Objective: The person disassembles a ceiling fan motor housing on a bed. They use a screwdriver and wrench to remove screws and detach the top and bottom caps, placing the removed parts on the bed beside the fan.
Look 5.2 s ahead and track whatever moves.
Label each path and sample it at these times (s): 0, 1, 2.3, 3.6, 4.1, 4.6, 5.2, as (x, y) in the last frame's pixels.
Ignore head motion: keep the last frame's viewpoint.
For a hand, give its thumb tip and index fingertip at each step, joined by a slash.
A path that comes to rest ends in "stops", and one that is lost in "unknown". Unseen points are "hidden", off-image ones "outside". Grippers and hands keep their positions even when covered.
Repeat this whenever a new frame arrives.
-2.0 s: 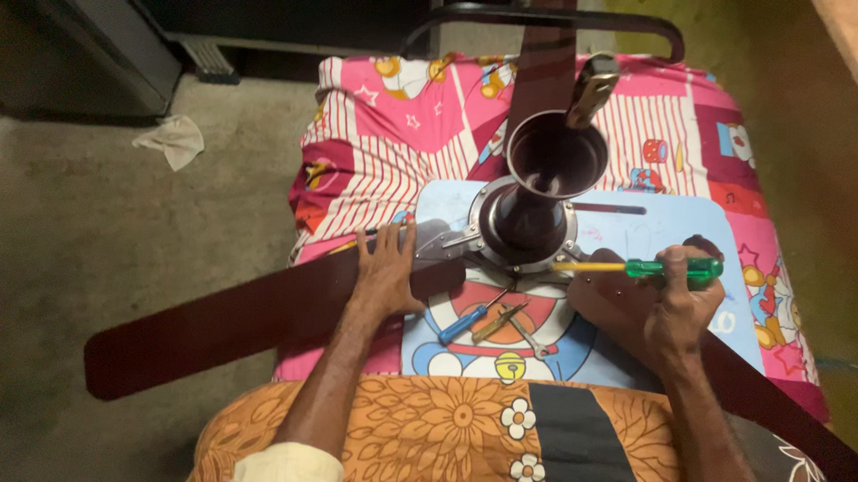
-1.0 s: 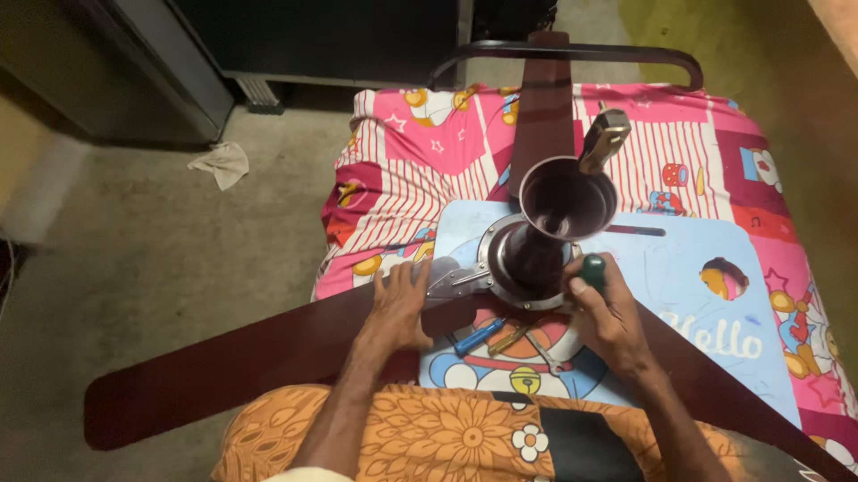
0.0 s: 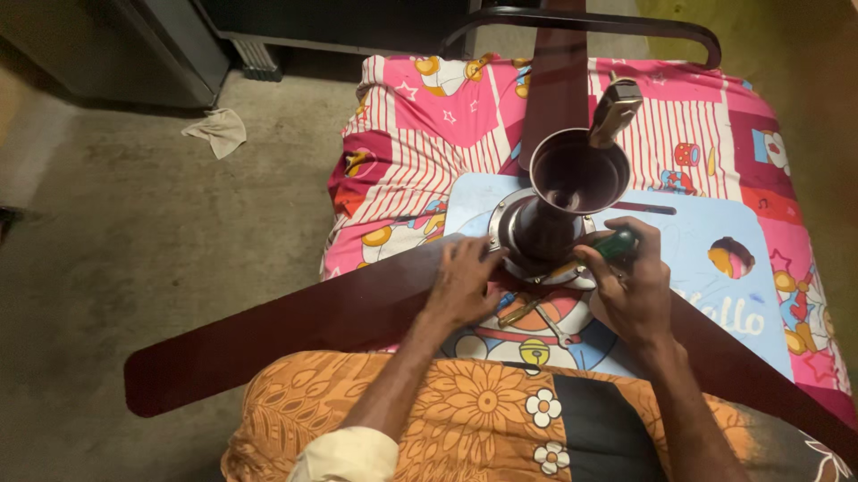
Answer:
green-handled screwdriver: (601, 252) (648, 239) (658, 277) (623, 301) (608, 304) (641, 319) (623, 332)
left hand: (496, 287)/(505, 245) (525, 254)/(527, 252) (571, 287)/(572, 275) (538, 288)/(543, 275) (520, 262)/(529, 256) (528, 306)/(525, 298) (518, 321)/(503, 324)
right hand: (580, 250)/(614, 221) (652, 230)/(659, 229) (659, 275)/(658, 267) (594, 296)/(573, 298) (581, 320)/(569, 315) (636, 336)/(634, 322) (622, 354)/(635, 352)

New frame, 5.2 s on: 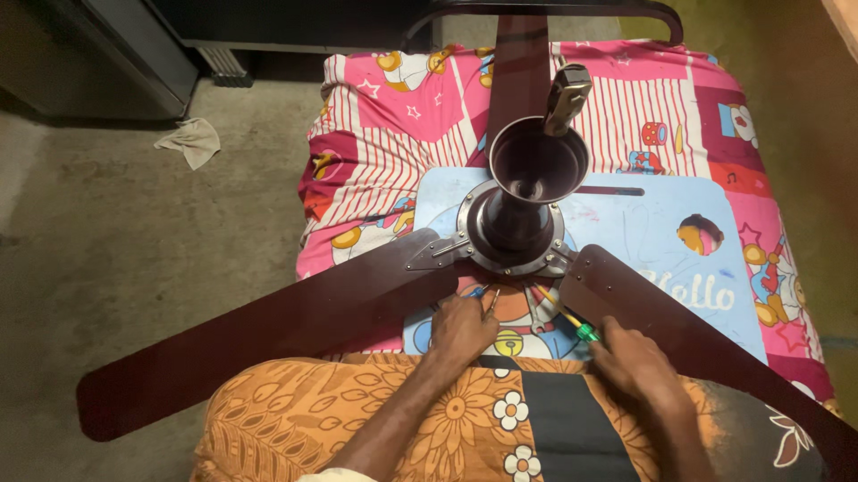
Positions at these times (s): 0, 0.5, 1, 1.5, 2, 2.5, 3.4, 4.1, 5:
green-handled screwdriver: (579, 327) (552, 310) (588, 354) stops
steel wrench: (534, 311) (526, 304) (523, 318) (554, 316) (662, 238) (607, 102) outside (644, 83) (475, 295)
small amber screwdriver: (491, 304) (499, 308) (497, 315) (494, 323) stops
black rubber roller: (574, 78) (574, 78) (574, 78) (574, 78) (564, 77) (574, 77) (565, 84) (558, 83) (552, 85)
long metal bolt: hidden hidden hidden hidden (561, 86) (577, 86) (576, 100) hidden (569, 89)
left hand: (490, 317)/(476, 321) (498, 322)/(490, 310) (497, 320)/(510, 290) (566, 152)/(515, 126) (544, 113)/(546, 84) (540, 115)/(560, 82) (548, 120)/(570, 82) (543, 115)/(557, 93) (377, 127)/(430, 98)
right hand: (595, 344)/(608, 341) (529, 337)/(536, 323) (514, 333)/(535, 310) (548, 319)/(543, 295) (639, 221)/(637, 216) (616, 97)/(612, 99) (694, 2)/outside (580, 100)/(579, 90) (478, 257)/(453, 273)

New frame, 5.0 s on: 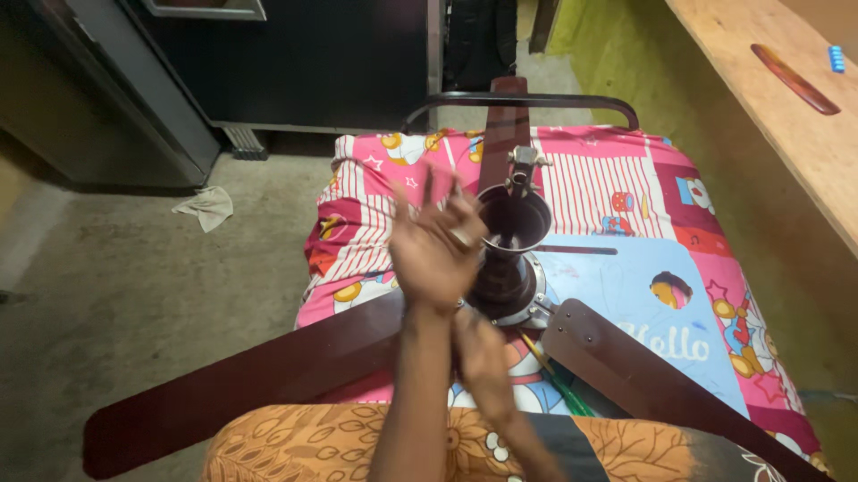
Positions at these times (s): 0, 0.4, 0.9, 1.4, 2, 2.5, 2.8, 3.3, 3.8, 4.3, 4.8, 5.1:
steel wrench: (466, 316) (608, 160) (602, 150) (597, 148) (602, 154) (596, 153) (609, 150) (606, 157) (598, 157) (598, 161) (610, 153) (623, 160)
small metal nut: (538, 159) (538, 159) hidden hidden (552, 157) (551, 158) (550, 159) (553, 161) hidden hidden hidden (562, 164)
left hand: (390, 184)/(432, 163) (509, 183)/(508, 143) (532, 165)/(539, 140) (541, 166)/(544, 139) (542, 170)/(546, 144) stops
right hand: (471, 296)/(449, 311) (572, 154)/(570, 154) (560, 145)/(556, 144) (551, 152)/(546, 154) (569, 164)/(564, 156) (564, 146)/(549, 171) (570, 174)/(573, 155) (581, 149)/(560, 166) (559, 159)/(551, 175) (564, 151)/(553, 174) (564, 156)/(559, 168) (561, 174)/(567, 153)

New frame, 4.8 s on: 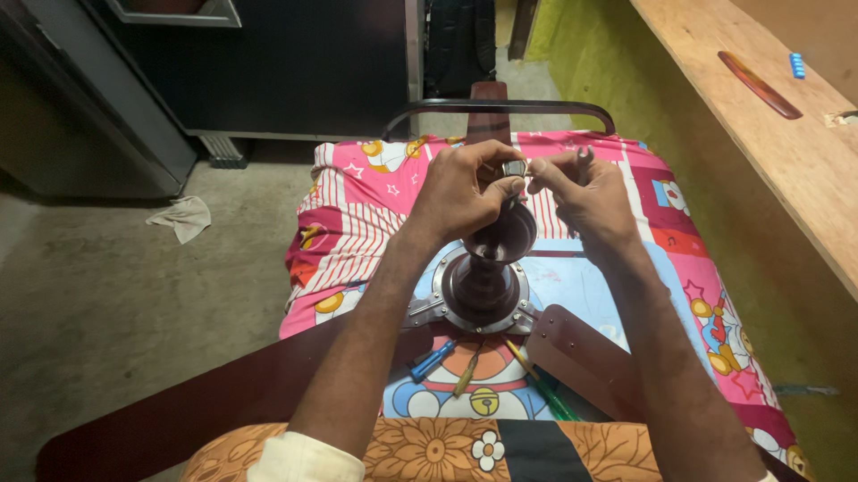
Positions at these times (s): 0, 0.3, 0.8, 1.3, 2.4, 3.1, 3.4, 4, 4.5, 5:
maroon ceiling fan: (481, 288) (482, 288) (482, 288) (481, 286) (525, 260) (481, 275) (481, 275) (511, 273) stops
steel wrench: (585, 163) (597, 170) (591, 170) (587, 170) (597, 296) (577, 186) (582, 190) (566, 280) (624, 283) (614, 287)
black rubber roller: (513, 169) (515, 168) (514, 169) (516, 169) (516, 166) (509, 161) (520, 164) (494, 159) stops
long metal bolt: hidden (532, 173) hidden hidden (527, 169) (492, 163) (489, 167) (531, 269) (587, 285) (600, 287)
small metal nut: hidden (539, 174) (534, 172) hidden hidden hidden hidden hidden hidden (587, 294)
left hand: (519, 183)/(519, 159) (518, 183)/(519, 159) (521, 184)/(519, 161) (520, 184)/(519, 161) (519, 180)/(506, 156) (490, 167)/(490, 162) (463, 157)/(466, 155) (515, 271)/(511, 265) (568, 299)/(567, 271) (511, 206)/(504, 138)
right hand: (541, 167)/(536, 178) (538, 184)/(543, 163) (538, 181)/(536, 173) (538, 168)/(534, 187) (589, 303)/(593, 295) (528, 169)/(527, 162) (536, 176)/(535, 162) (530, 276)/(527, 280) (593, 286)/(591, 286) (598, 287)/(606, 284)

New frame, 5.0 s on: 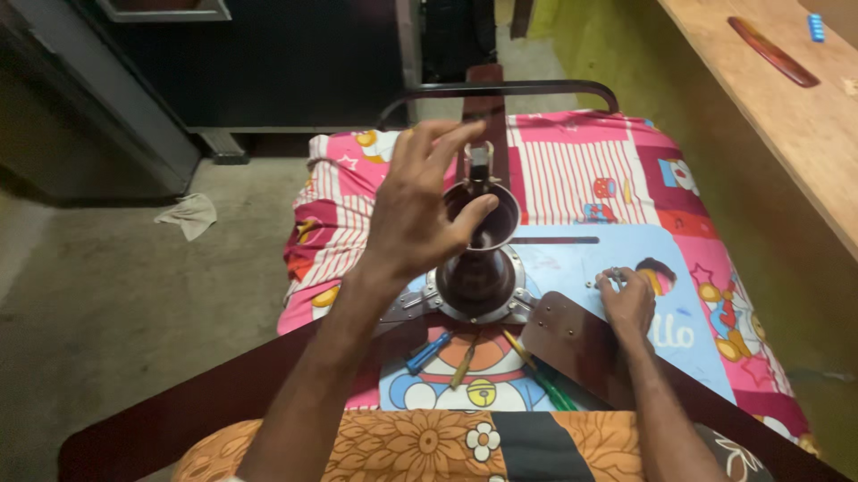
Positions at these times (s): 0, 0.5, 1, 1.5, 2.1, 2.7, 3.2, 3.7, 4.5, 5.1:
steel wrench: (617, 278) (621, 269) (627, 287) (618, 338) (620, 284) (627, 286) (625, 284) (625, 282) (627, 279) (627, 292)
black rubber roller: (479, 155) (492, 153) (475, 142) hidden hidden hidden (493, 144) (493, 149) (612, 255) (603, 304)
long metal bolt: (602, 278) (600, 261) (610, 285) (605, 285) (599, 285) stops
left hand: (488, 204)/(476, 133) (491, 160)/(504, 140) (471, 160)/(498, 130) (482, 169)/(506, 135) (494, 160)/(511, 126) (489, 156)/(497, 132) (512, 154)/(496, 122) (514, 155)/(495, 138) (612, 266)/(603, 243) (533, 348)/(531, 320)
right hand: (600, 278)/(608, 275) (597, 262)/(596, 256) (603, 284)/(611, 287) (593, 322)/(612, 328) (605, 285)/(613, 278) (608, 284)/(616, 279) (605, 280)/(613, 275) (608, 277)/(611, 274) (622, 256)/(605, 256) (602, 296)/(613, 295)

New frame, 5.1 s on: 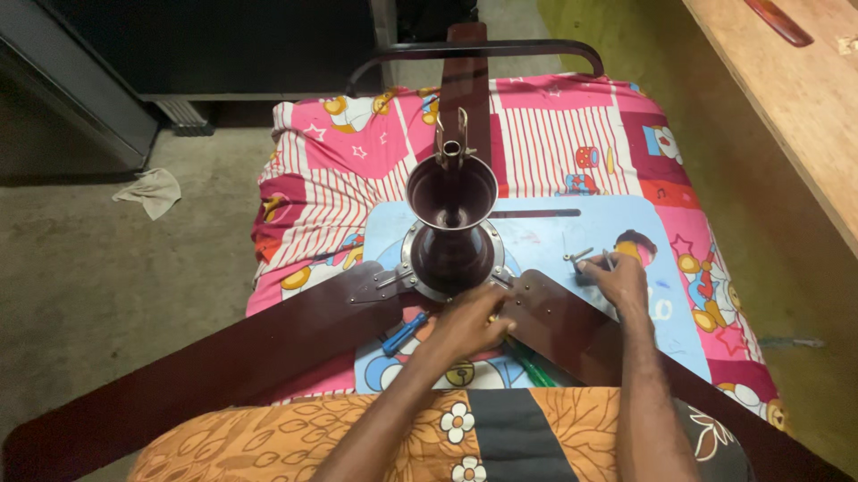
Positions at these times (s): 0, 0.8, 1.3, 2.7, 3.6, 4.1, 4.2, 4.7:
steel wrench: (609, 262) (547, 254) (529, 251) (491, 160) (519, 135) (511, 142) (510, 143) (509, 129)
black rubber roller: (585, 276) hidden hidden (556, 284) stops
left hand: (512, 325)/(510, 296) (417, 292)/(417, 277) (414, 243)/(390, 184) (463, 180)/(452, 158) (457, 165)/(472, 147) stops
right hand: (583, 267)/(594, 266) (534, 249)/(523, 251) (530, 233)/(506, 238) (482, 160)/(491, 163) (544, 116)/(548, 104) (532, 128)/(537, 115) (530, 127)/(537, 114) (511, 119)/(520, 97)

